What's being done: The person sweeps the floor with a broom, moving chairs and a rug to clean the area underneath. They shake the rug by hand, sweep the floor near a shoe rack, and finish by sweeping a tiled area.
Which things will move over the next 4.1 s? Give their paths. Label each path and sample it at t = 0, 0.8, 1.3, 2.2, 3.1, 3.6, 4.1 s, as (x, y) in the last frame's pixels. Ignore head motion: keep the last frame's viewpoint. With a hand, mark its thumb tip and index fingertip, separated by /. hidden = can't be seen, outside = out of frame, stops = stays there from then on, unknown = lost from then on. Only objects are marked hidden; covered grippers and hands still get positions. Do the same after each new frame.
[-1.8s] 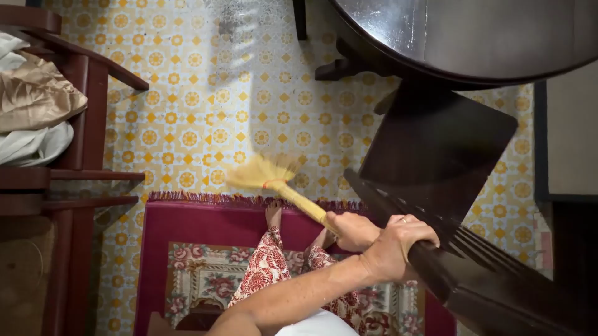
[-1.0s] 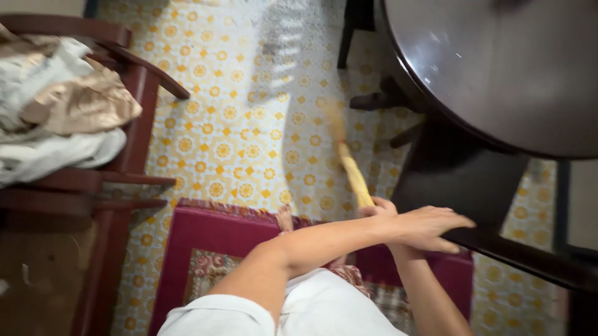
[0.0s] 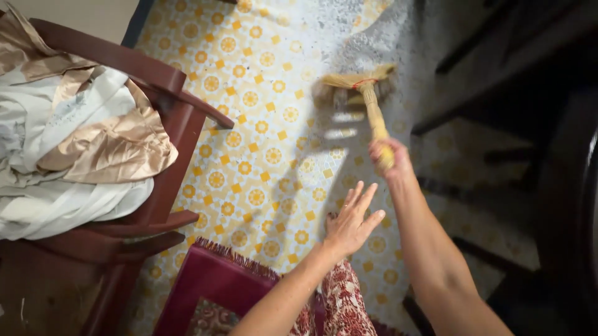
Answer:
yellow straw broom: (370, 101) (283, 119) (245, 25) outside (136, 30) outside outside
left hand: (384, 215)/(373, 185) (318, 119)/(305, 110) (240, 54)/(241, 57) outside outside/(146, 17) outside outside
right hand: (382, 140)/(374, 139) (310, 129)/(312, 124) (271, 79)/(275, 61) outside (170, 44)/(172, 48) outside outside

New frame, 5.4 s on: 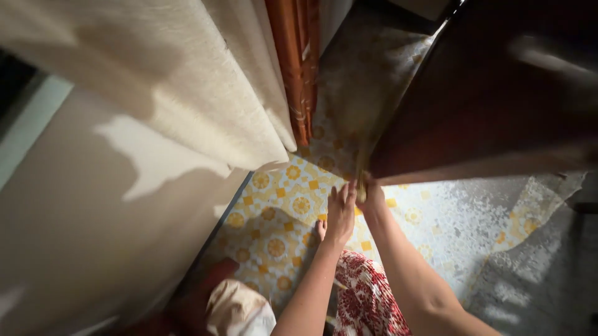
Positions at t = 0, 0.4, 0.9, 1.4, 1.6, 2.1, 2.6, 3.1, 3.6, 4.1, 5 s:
yellow straw broom: (364, 149) (379, 242) (542, 242) outside outside (473, 312) outside outside outside hidden hidden
left hand: (354, 188)/(343, 178) (432, 306)/(426, 304) outside outside outside outside outside outside outside unknown
right hand: (366, 172)/(357, 171) (424, 292)/(417, 298) outside outside outside outside outside outside outside unknown

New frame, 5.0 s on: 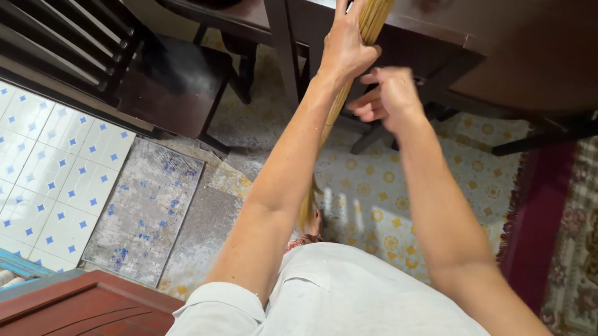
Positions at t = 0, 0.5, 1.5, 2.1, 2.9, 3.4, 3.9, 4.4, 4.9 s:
yellow straw broom: (335, 112) (350, 116) (369, 178) (375, 200) (395, 123) (384, 164) (300, 204) (207, 226) (228, 165)
dark wooden slat-back chair: (383, 65) (365, 74) (338, 90) (294, 113) (310, 116) (310, 116) (310, 116) (310, 116) (320, 117)
left hand: (373, 47)/outside (385, 94)/(360, 27) (407, 70)/(371, 61) (392, 117)/(400, 108) (418, 164)/(414, 153) (414, 189)/(412, 183) (339, 220)/(338, 213) (253, 231)/(258, 208) (242, 137)/(189, 104)
right hand: (377, 70)/(366, 77) (385, 83)/(366, 80) (385, 150)/(373, 152) (395, 189)/(390, 194) (385, 127)/(387, 129) (393, 194)/(397, 189) (311, 211)/(307, 213) (258, 229)/(254, 239) (349, 113)/(381, 94)

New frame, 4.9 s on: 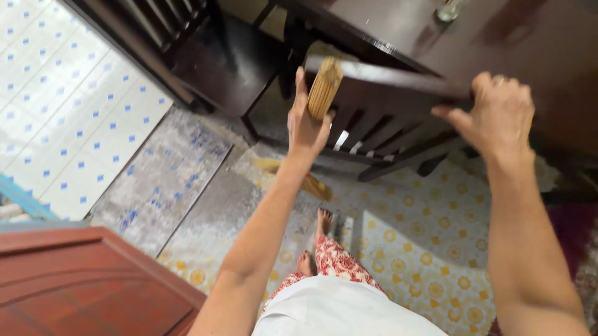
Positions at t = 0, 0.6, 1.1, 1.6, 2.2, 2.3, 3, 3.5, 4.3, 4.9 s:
yellow straw broom: (311, 135) (333, 92) (351, 60) (317, 104) (308, 89) (325, 84) (312, 105) (237, 145) (189, 150) (197, 95)
dark wooden slat-back chair: (388, 117) (404, 105) (424, 92) (429, 145) stops
left hand: (329, 113)/(297, 69) (350, 58)/(339, 12) (369, 37)/outside (349, 113)/(363, 91) (292, 126)/(303, 108) (287, 117)/(292, 100) (286, 121)/(288, 111) (268, 138)/(273, 129) (209, 149)/(212, 137) (209, 115)/(206, 99)
right hand: (438, 113)/(478, 100) (447, 114)/(482, 118) (469, 84)/(509, 95) (444, 81)/(441, 85) (300, 137)/(316, 122) (313, 104)/(318, 100) (313, 130)/(316, 126) (259, 161)/(258, 156) (228, 177)/(229, 179) (225, 154)/(231, 145)

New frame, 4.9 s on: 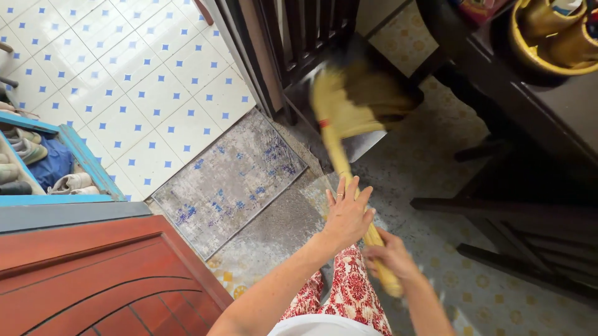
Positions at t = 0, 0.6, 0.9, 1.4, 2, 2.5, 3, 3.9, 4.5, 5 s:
yellow straw broom: (341, 163) (413, 69) (414, 60) (417, 78) (321, 167) (312, 187) (313, 171) (313, 158) (302, 164) (277, 172)
small gray rug with blue specks: (229, 182) (229, 182) (229, 182) (229, 182) (229, 182) (229, 182) (229, 182) (235, 187) (251, 183) (247, 181)
left hand: (373, 214)/(370, 189) (413, 116)/(403, 111) (404, 88)/(395, 84) (382, 115)/(380, 114) (349, 208)/(326, 197) (317, 225)/(308, 215) (285, 207)/(281, 205) (263, 207)/(263, 204) (261, 212)/(260, 209) (239, 240)/(222, 244)
right hand: (369, 255)/(369, 236) (399, 129)/(401, 116) (403, 74)/(405, 76) (433, 105)/(430, 105) (345, 270)/(345, 256) (311, 268)/(312, 266) (291, 198)/(294, 199) (310, 200)/(313, 200) (293, 200)/(297, 200) (258, 213)/(261, 213)

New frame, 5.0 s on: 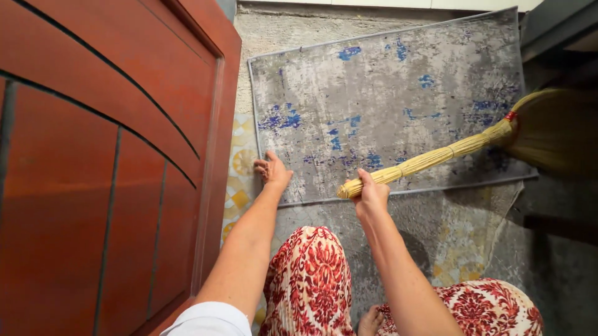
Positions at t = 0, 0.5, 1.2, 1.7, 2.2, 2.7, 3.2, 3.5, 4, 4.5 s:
yellow straw broom: (472, 145) (512, 156) outside hidden hidden hidden hidden outside hidden outside
small gray rug with blue specks: (388, 110) (415, 99) outside hidden hidden hidden hidden hidden hidden hidden
left hand: (289, 172)/(266, 154) (317, 111)/(314, 108) outside unknown
right hand: (361, 170)/(362, 175) (383, 226)/(381, 229) (470, 27)/(445, 44) unknown

